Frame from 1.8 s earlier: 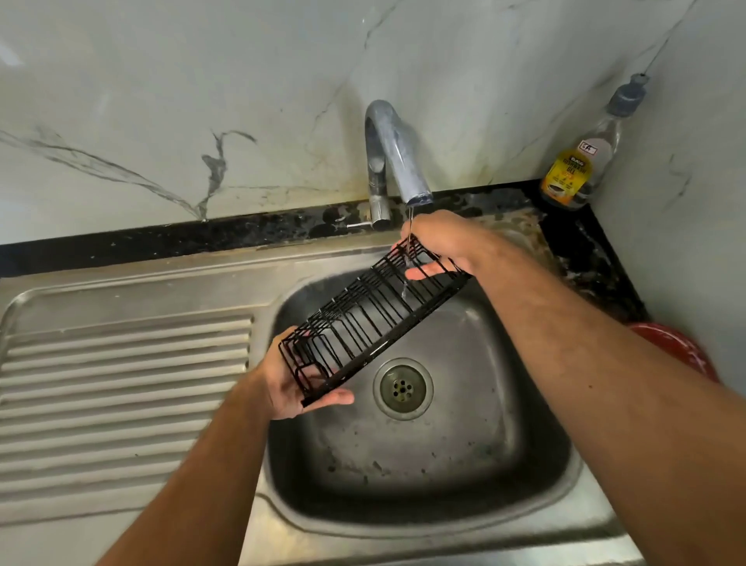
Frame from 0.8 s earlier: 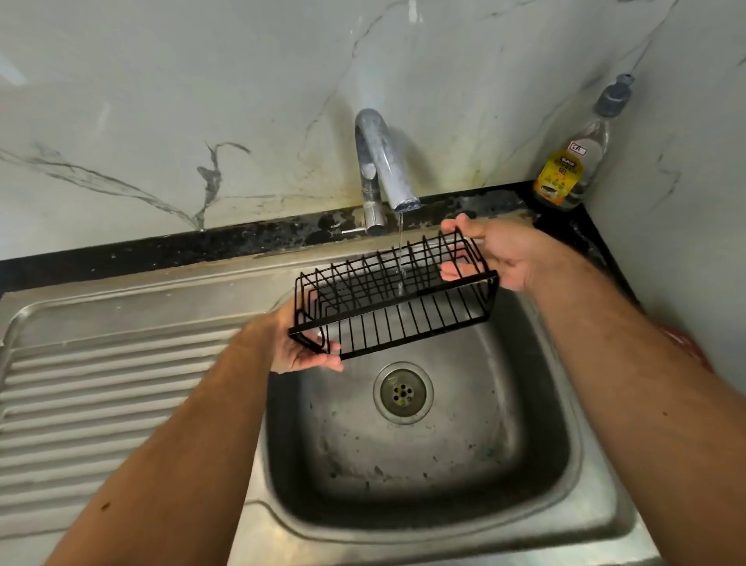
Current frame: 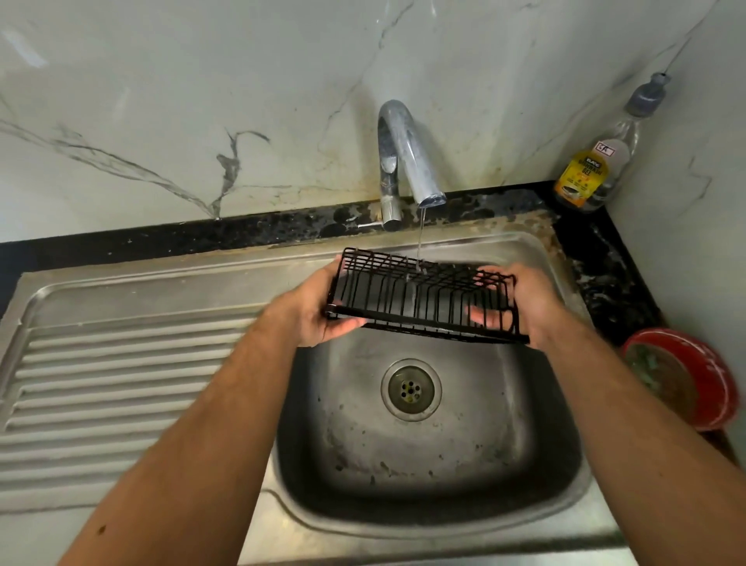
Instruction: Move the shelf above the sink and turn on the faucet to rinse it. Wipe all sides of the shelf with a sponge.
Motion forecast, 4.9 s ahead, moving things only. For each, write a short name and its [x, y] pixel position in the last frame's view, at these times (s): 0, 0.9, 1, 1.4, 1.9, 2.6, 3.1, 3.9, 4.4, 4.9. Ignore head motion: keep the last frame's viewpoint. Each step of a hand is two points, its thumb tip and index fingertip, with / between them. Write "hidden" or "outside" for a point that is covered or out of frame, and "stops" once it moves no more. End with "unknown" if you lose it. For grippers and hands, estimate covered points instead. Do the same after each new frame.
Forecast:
black wire shelf basket: [424, 298] [423, 348] [419, 353] [403, 363] [406, 357] [401, 365] [446, 420] [491, 413] [499, 415] [487, 433]
small green sponge: [643, 364] [643, 364] [643, 364] [643, 364] [643, 364] [643, 364] [643, 364] [623, 367] [630, 364] [627, 361]
chrome faucet lever: [372, 224] [372, 224] [372, 224] [372, 225] [372, 218] [391, 204] stops
left hand: [353, 258]/[368, 300] [383, 312]/[382, 287] [382, 320]/[384, 294] [370, 341]/[392, 315] [377, 336]/[399, 309] [373, 343]/[399, 316] [402, 395]/[425, 364] [426, 403]/[450, 361] [439, 394]/[463, 366] [445, 405]/[473, 384]
right hand: [500, 276]/[477, 277] [464, 298]/[453, 296] [449, 277]/[438, 274] [380, 225]/[380, 219] [368, 224]/[370, 221] [416, 274]/[408, 265] [479, 329]/[465, 333] [644, 376]/[634, 361] [655, 370]/[644, 355] [656, 366]/[657, 347]

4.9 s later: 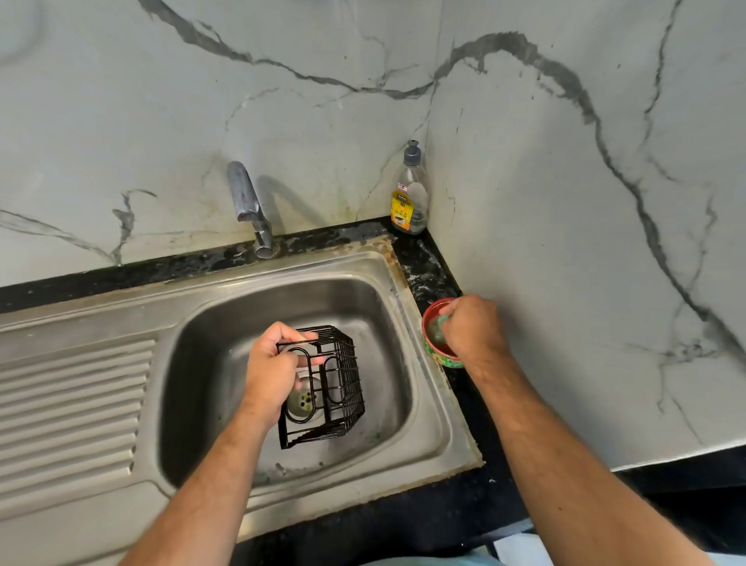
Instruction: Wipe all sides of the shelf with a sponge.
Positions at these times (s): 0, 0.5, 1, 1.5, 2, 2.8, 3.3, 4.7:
black wire shelf basket: [322, 385] [293, 411] [286, 419] [276, 408] [286, 406] [279, 411] [280, 413] [288, 406]
small green sponge: [438, 328] [378, 314] [291, 359] [298, 348] [310, 342] [253, 372] [272, 364] [302, 335]
left hand: [290, 369]/[305, 347] [277, 387]/[283, 365] [274, 384]/[269, 356] [284, 441]/[283, 443] [264, 399]/[250, 397] [262, 409]/[247, 407] [271, 395]/[253, 398] [258, 404]/[241, 405]
right hand: [440, 321]/[444, 310] [369, 317]/[367, 305] [285, 373]/[279, 350] [288, 353]/[290, 336] [302, 350]/[303, 332] [253, 376]/[237, 367] [266, 374]/[252, 368] [292, 344]/[288, 335]

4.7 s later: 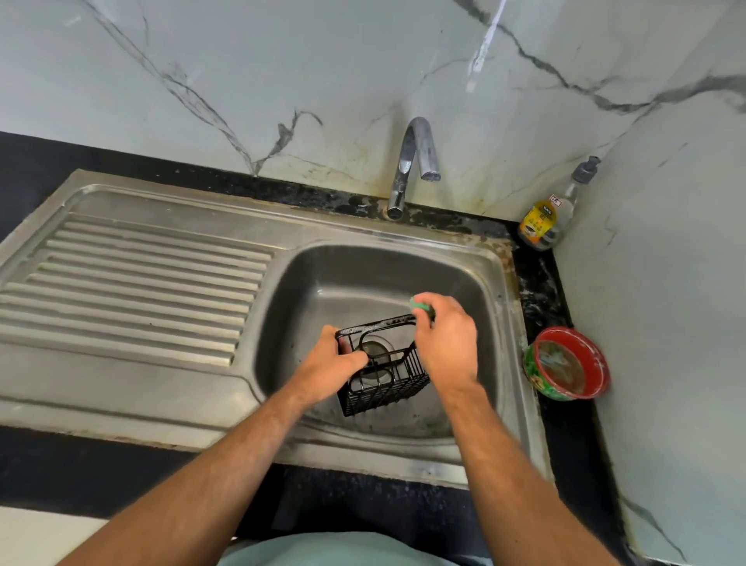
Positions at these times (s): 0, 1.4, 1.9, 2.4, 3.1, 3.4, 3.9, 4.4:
small green sponge: [421, 307] [361, 332] [362, 328] [354, 345] [389, 350] [379, 325] [421, 325] [400, 333]
left hand: [360, 353]/[346, 348] [358, 347]/[342, 346] [354, 322]/[346, 340] [341, 316]/[344, 345] [342, 316]/[345, 342] [343, 314]/[346, 333] [351, 313]/[346, 337] [344, 303]/[348, 314]
right hand: [412, 312]/[409, 302] [364, 336]/[357, 325] [370, 334]/[354, 324] [363, 348]/[347, 343] [394, 345]/[383, 342] [387, 322]/[382, 316] [415, 319]/[411, 312] [401, 336]/[395, 326]

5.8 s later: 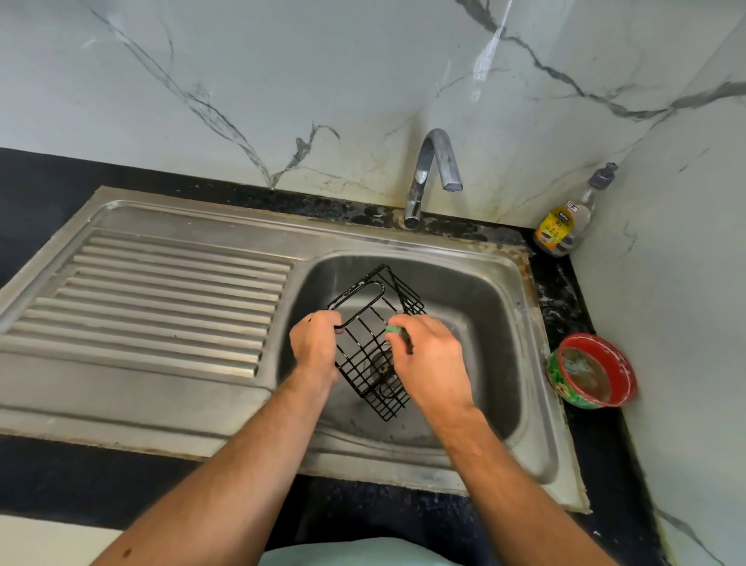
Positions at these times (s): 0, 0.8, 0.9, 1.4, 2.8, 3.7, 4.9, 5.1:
black wire shelf basket: [380, 343] [387, 353] [385, 355] [387, 360] [388, 354] [407, 354] stops
small green sponge: [395, 330] [400, 325] [405, 332] [386, 349] [375, 346] [391, 340] stops
left hand: [344, 326]/[340, 327] [355, 329]/[349, 327] [358, 332]/[348, 327] [363, 339]/[351, 337] [335, 319]/[350, 328] [356, 301]/[377, 326] [379, 334]/[389, 350] [368, 328]/[378, 346]
right hand: [392, 332]/[391, 320] [398, 328]/[392, 315] [399, 334]/[395, 320] [386, 349]/[378, 343] [375, 346]/[364, 339] [396, 354]/[391, 333] [403, 357]/[376, 331] [404, 358]/[394, 334]

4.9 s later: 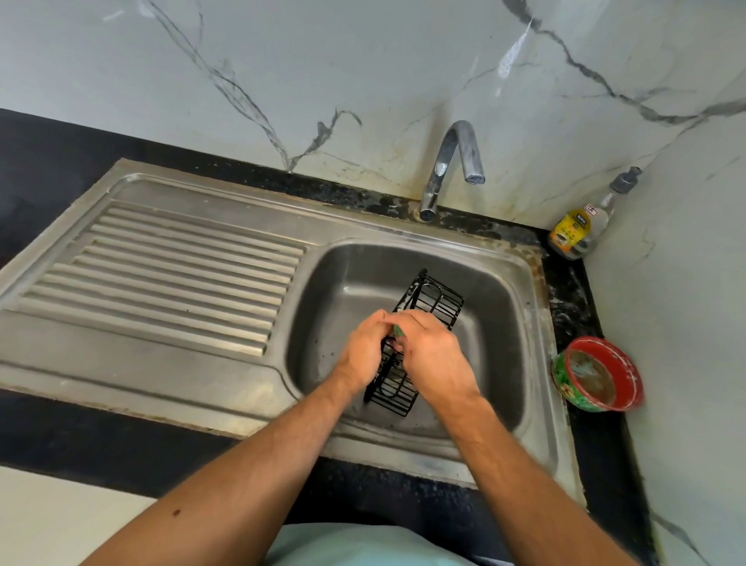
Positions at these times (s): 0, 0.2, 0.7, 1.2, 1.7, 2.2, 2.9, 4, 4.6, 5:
black wire shelf basket: [411, 343] [410, 343] [409, 345] [402, 337] [409, 337] [410, 338] [400, 340] [401, 351] [407, 358] [406, 360]
small green sponge: [397, 331] [400, 332] [393, 333] [420, 329] [395, 334] [394, 335] [421, 331] [409, 289] [433, 312] [426, 310]
left hand: [389, 322]/[398, 338] [378, 315]/[387, 333] [379, 306]/[392, 332] [371, 305]/[390, 314] [393, 300]/[399, 313] [391, 302]/[400, 315] [367, 301]/[380, 315] [376, 312]/[381, 316] [378, 321]/[382, 324] [381, 319]/[381, 325]
right hand: [411, 347]/[386, 318] [412, 348]/[404, 323] [406, 346]/[406, 331] [420, 335]/[421, 321] [410, 339]/[403, 328] [406, 343]/[399, 331] [422, 331]/[419, 322] [409, 284]/[403, 281] [440, 306]/[440, 314] [420, 309]/[429, 320]

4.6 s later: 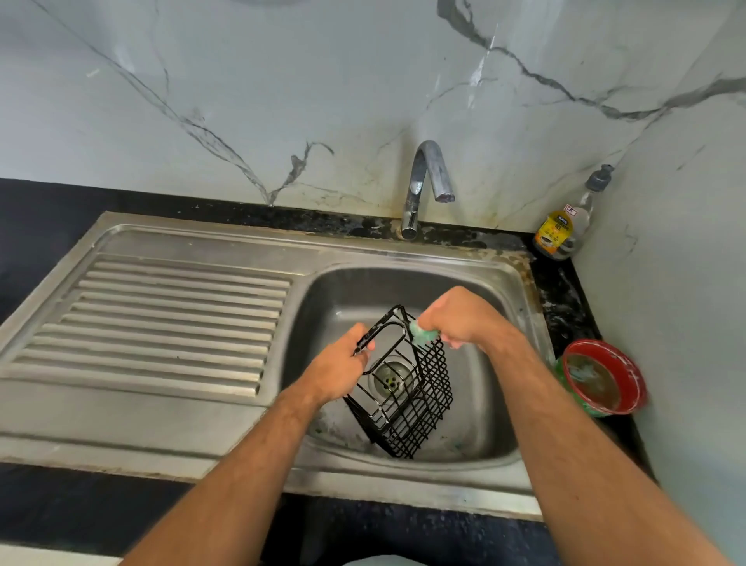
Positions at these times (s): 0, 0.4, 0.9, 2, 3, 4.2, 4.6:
black wire shelf basket: [401, 383] [401, 385] [400, 384] [395, 385] [396, 384] [385, 381] [377, 378]
small green sponge: [422, 333] [414, 331] [442, 320] [414, 328] [418, 331] [433, 331] [389, 345]
left hand: [369, 348]/[372, 350] [371, 345]/[371, 351] [368, 348]/[366, 354] [357, 352]/[361, 355] [362, 349]/[365, 351] [344, 351]/[354, 352] [334, 353]/[343, 352]
right hand: [428, 326]/[430, 334] [408, 332]/[418, 342] [452, 319]/[464, 324] [430, 332]/[422, 334] [421, 331]/[402, 320] [425, 331]/[425, 321] [383, 341]/[389, 335]

